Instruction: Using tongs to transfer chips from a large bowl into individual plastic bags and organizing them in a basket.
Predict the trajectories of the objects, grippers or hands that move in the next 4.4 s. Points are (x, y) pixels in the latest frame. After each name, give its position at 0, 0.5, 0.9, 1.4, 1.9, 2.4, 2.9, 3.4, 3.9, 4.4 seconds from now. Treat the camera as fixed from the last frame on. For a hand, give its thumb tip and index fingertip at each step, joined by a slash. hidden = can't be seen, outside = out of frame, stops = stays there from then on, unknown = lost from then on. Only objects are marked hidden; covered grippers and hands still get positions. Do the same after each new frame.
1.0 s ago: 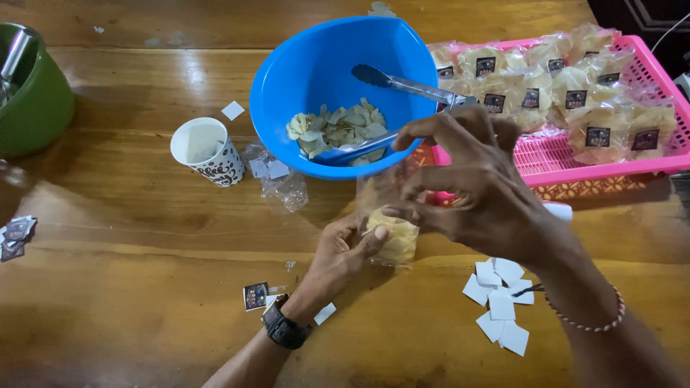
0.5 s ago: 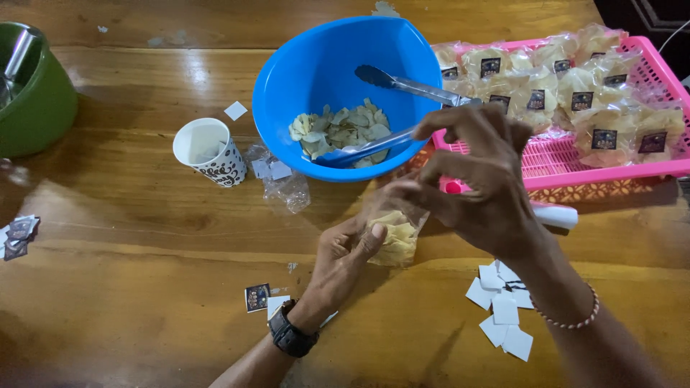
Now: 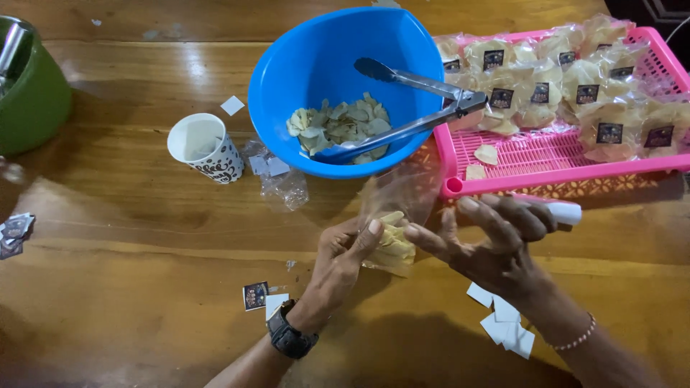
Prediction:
small clear plastic bag of chips: (392, 236) (392, 241) (409, 233) (407, 236) (407, 237) (398, 238) (399, 249) (400, 241) stops
left hand: (381, 224)/(404, 215) (369, 222)/(383, 250) (405, 265)/(409, 237) (406, 257)/(400, 228) (404, 250)/(394, 219) (405, 236)/(388, 218) (390, 256)/(371, 215) (436, 309)/(409, 240) (429, 323)/(399, 262) (423, 332)/(403, 285)
right hand: (447, 205)/(416, 224) (402, 207)/(395, 194) (416, 217)/(413, 189) (421, 229)/(399, 219) (419, 238)/(399, 241) (397, 252)/(390, 242) (412, 246)/(414, 257) (426, 235)/(435, 226) (418, 241)/(417, 220) (419, 240)/(417, 226)

